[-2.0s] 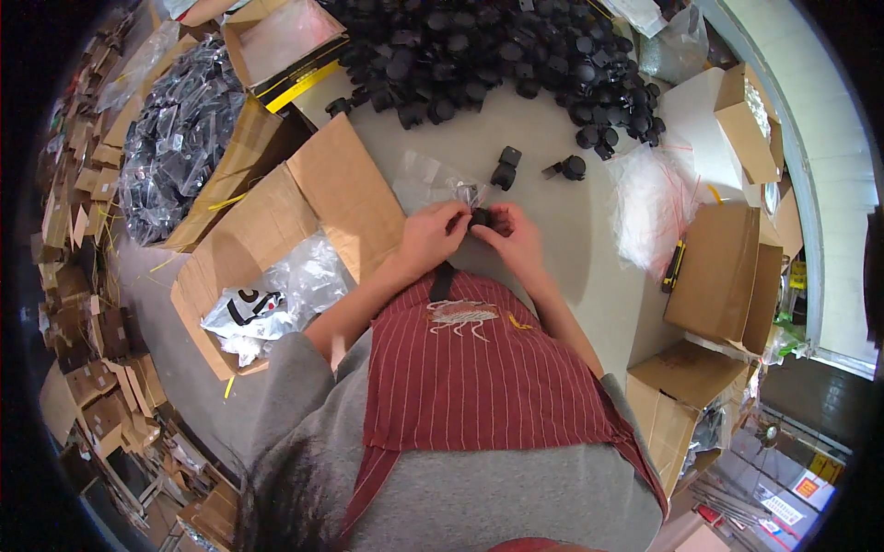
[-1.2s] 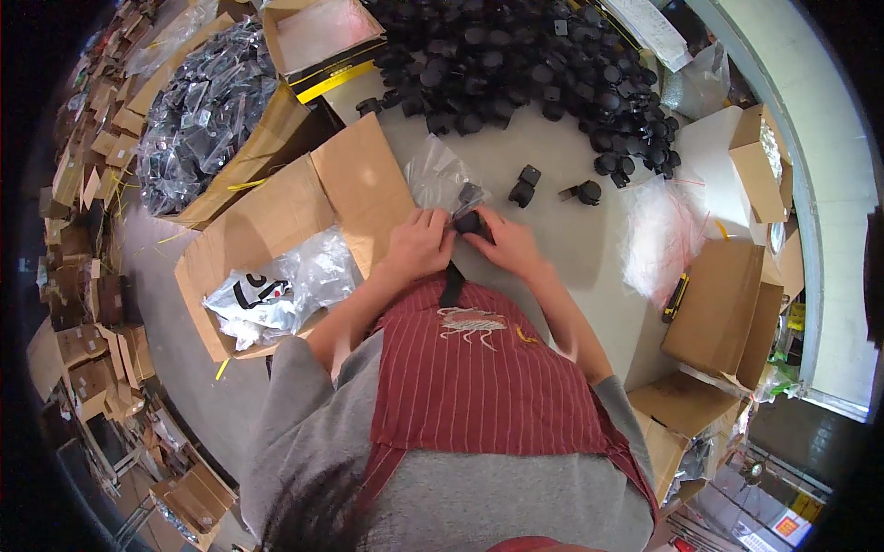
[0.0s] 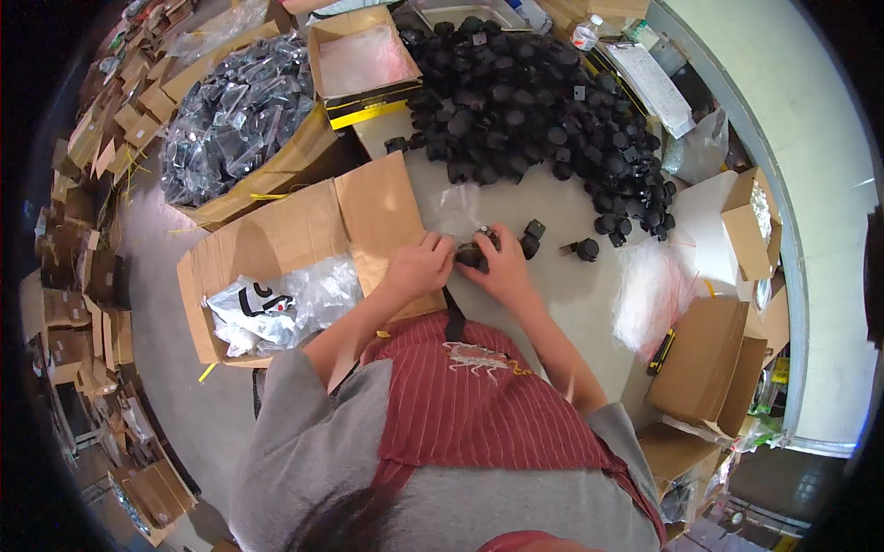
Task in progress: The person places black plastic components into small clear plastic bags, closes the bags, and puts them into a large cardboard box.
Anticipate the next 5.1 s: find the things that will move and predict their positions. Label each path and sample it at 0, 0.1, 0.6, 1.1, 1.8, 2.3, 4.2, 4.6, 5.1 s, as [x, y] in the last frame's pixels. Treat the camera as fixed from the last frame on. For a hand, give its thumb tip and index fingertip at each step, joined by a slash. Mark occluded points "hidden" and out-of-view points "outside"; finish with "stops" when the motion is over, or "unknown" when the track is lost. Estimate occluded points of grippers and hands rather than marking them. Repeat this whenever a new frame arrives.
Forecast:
small clear zip bag: [457, 221] [468, 224] [478, 222] [492, 217] [517, 207] [504, 212] [467, 196] [471, 209] [465, 216]
black plastic caster wheel: [472, 253] [478, 257] [483, 261] [492, 250] [497, 252] [500, 245] [465, 198] [466, 211] [464, 220]
black plastic caster wheel: [532, 240] [532, 240] [532, 240] [532, 240] [532, 240] [532, 240] [543, 218] [519, 285] [511, 277]
left hand: [451, 257]/[449, 249] [455, 259]/[450, 248] [463, 259]/[463, 251] [469, 244]/[468, 237] [493, 237]/[487, 226] [485, 243]/[480, 239] [461, 226]/[463, 216] [459, 245]/[463, 233] [464, 252]/[460, 247]
right hand: [466, 266]/[478, 233] [471, 268]/[488, 240] [478, 274]/[496, 257] [490, 258]/[505, 249] [486, 266]/[509, 232] [499, 261]/[513, 232] [525, 228]/[539, 220] [514, 267]/[517, 280] [502, 283]/[522, 274]

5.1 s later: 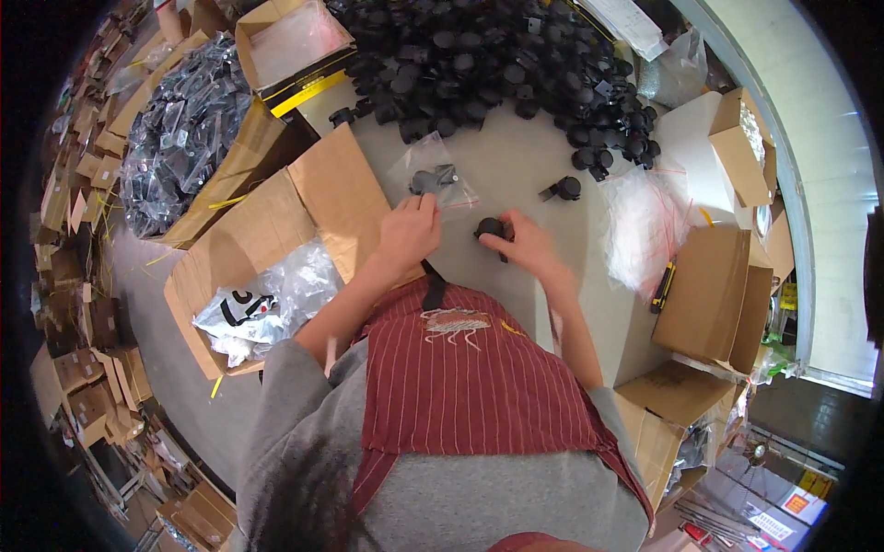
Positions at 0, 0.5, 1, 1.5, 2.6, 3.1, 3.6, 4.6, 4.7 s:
small clear zip bag: [432, 175] [430, 175] [433, 179] [438, 183] [464, 251] [471, 263] [482, 269] [567, 273] [605, 301]
black plastic caster wheel: [431, 179] [431, 182] [434, 186] [434, 187] [451, 264] [458, 267] [487, 267] [557, 269] [592, 301]
black plastic caster wheel: [490, 232] [472, 216] [467, 207] [456, 195] [476, 261] [485, 267] [515, 276] [584, 299] [610, 325]
left hand: [437, 213]/[431, 208] [445, 211]/[439, 210] [449, 219]/[444, 214] [451, 235]/[445, 228] [466, 224]/[466, 224] [466, 242]/[467, 236] [475, 258]/[474, 251] [538, 205]/[537, 206] [533, 192]/[533, 191]
right hand: [483, 239]/[504, 226] [466, 234]/[480, 206] [479, 220]/[480, 204] [459, 224]/[468, 222] [501, 252]/[501, 244] [505, 264]/[511, 259] [491, 273]/[494, 264] [589, 320]/[597, 313] [622, 337]/[628, 331]

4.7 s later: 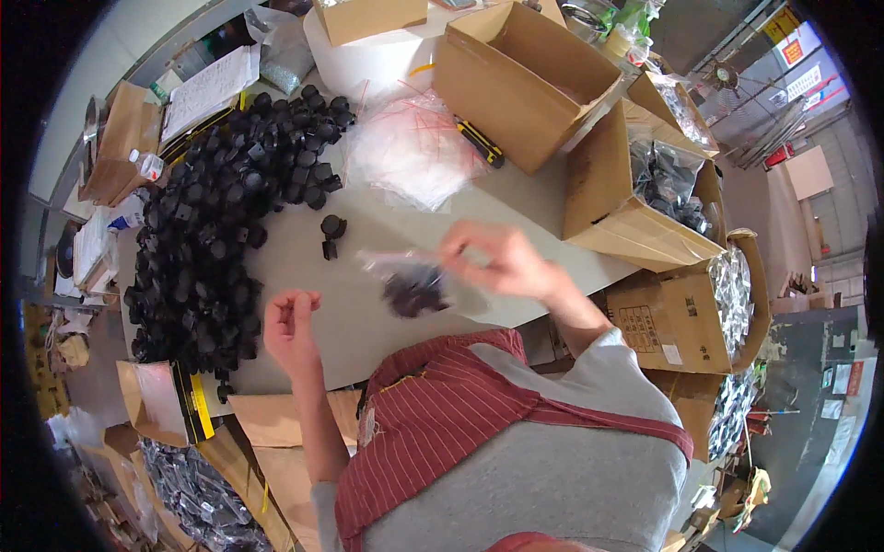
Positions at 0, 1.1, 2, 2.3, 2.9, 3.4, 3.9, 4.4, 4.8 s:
black plastic caster wheel: [333, 232] [333, 232] [333, 232] [333, 232] [333, 232] [331, 231] [358, 269] [374, 306] [368, 300]
small clear zip bag: hidden [432, 187] [347, 314] [343, 317] [348, 312] [302, 319] [322, 324] stops
left hand: [300, 302]/[300, 300] [348, 323]/[332, 312] [321, 297]/[314, 294] [355, 311]/[352, 319] [337, 327]/[331, 326] [302, 343]/[292, 344] [332, 337]/[329, 334] [341, 323]/[336, 318] [347, 322]/[337, 307]
right hand: [460, 267]/[455, 257] [435, 168]/[434, 169] [382, 304]/[380, 304] [370, 327]/[369, 329] [356, 290]/[340, 287] [336, 285]/[315, 267] [344, 270]/[356, 270] [382, 324]/[367, 302] [387, 305]/[350, 303]

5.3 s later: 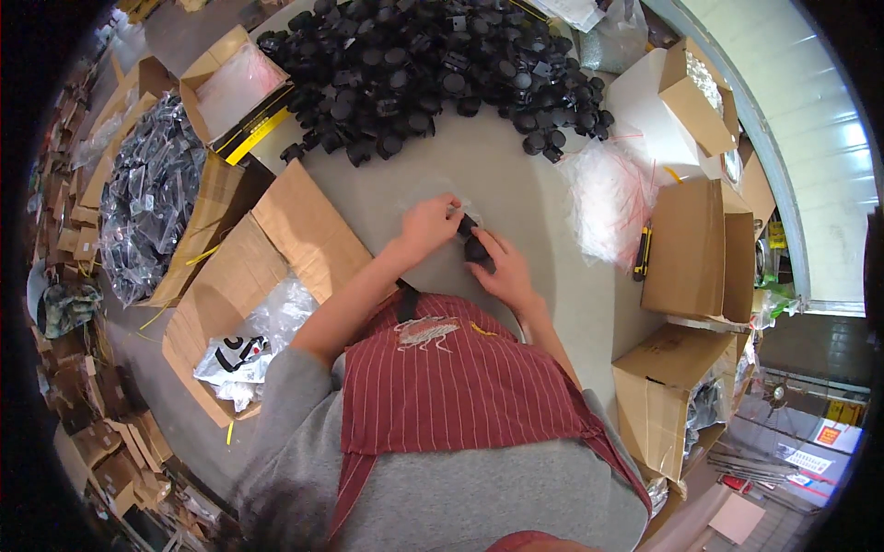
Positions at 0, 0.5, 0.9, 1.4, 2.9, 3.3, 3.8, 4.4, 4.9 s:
black plastic caster wheel: [474, 243] [472, 234] [466, 235] [460, 225] [435, 188] [429, 182] [404, 194] [403, 195] [404, 170]
small clear zip bag: [439, 203] [444, 194] [440, 191] [436, 189] [428, 184] [422, 180] [402, 195] [401, 197] [410, 178]
black plastic caster wheel: [533, 144] [533, 144] [533, 144] [533, 144] [533, 144] [533, 144] [533, 144] [533, 144] [516, 172]
left hand: [461, 216]/[455, 208] [446, 238]/[450, 216] [447, 236]/[456, 222] [444, 229]/[452, 218] [445, 233]/[454, 221] [428, 212]/[427, 199] [432, 226]/[436, 215] [420, 225]/[423, 216] [398, 213]/[395, 204]
right hand: [473, 265]/[476, 230] [473, 257]/[480, 224] [477, 252]/[476, 220] [468, 244]/[473, 208] [456, 206]/[464, 200] [448, 192]/[458, 184] [430, 203]/[440, 206] [430, 211]/[432, 204] [500, 151]/[510, 124]

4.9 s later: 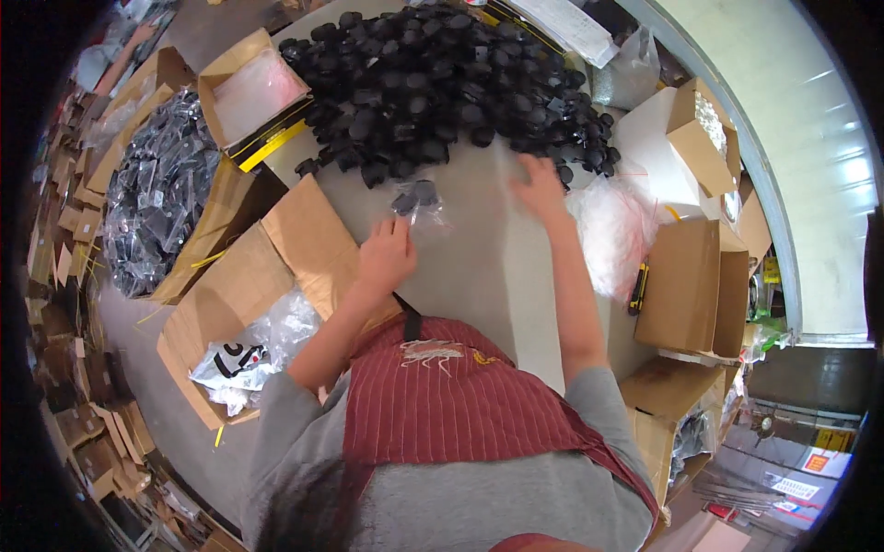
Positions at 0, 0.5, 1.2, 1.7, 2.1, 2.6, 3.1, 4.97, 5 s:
black plastic caster wheel: [416, 197] [415, 203] [417, 204] [418, 212] [419, 219] [419, 208] [428, 215] hidden hidden
small clear zip bag: [420, 204] [420, 212] [423, 216] [425, 220] [428, 225] [424, 220] [434, 220] hidden hidden
black plastic caster wheel: [523, 206] [501, 239] [481, 278] [447, 254] [442, 238] [427, 228] [429, 226] hidden hidden
left hand: [406, 238]/[404, 229] [411, 251]/[403, 249] [418, 255]/[408, 250] [430, 265]/[421, 259] [439, 269]/[432, 264] [427, 264]/[419, 257] [415, 228]/[406, 218] [459, 269]/[461, 261] [458, 269]/[461, 261]
right hand: [508, 182]/[519, 157] [498, 237]/[502, 229] [479, 284]/[489, 272] [458, 250]/[448, 253] [450, 257]/[454, 246] [441, 264]/[445, 257] [475, 247]/[466, 237] [471, 271]/[474, 262] [472, 271]/[475, 264]

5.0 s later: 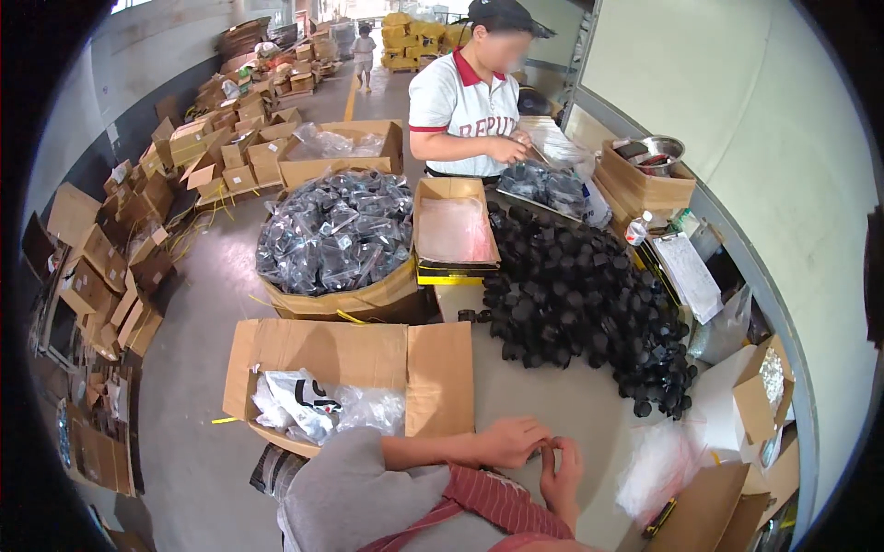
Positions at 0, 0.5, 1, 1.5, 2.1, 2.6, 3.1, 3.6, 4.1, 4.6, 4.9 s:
black plastic caster wheel: hidden [528, 435] [620, 544] outside hidden hidden hidden hidden hidden hidden hidden
small clear zip bag: hidden [538, 436] [560, 479] outside hidden hidden hidden hidden hidden hidden hidden
black plastic caster wheel: hidden [533, 446] outside outside hidden hidden hidden hidden hidden hidden hidden
small clear zip bag: hidden hidden hidden hidden hidden [654, 475] [576, 457] [571, 446] [553, 462] [555, 438] [548, 433]
left hand: [540, 444]/[546, 439] [537, 415]/[538, 410] [566, 467]/[574, 462] [556, 442]/[564, 433] [536, 439]/[546, 428] [541, 450]/[551, 435] [564, 466]/[584, 439] [554, 411]/[562, 397] [559, 469]/[549, 477] [539, 440]/[530, 436] [538, 440]/[542, 428]
right hand: [548, 450]/[554, 446] [559, 463]/[563, 461] [576, 480]/[547, 475] outside [656, 468]/[662, 476] [650, 488]/[649, 490] [571, 479]/[576, 462] [582, 468]/[579, 471] [551, 475]/[547, 478] [578, 455]/[580, 453] [554, 437]/[555, 425]

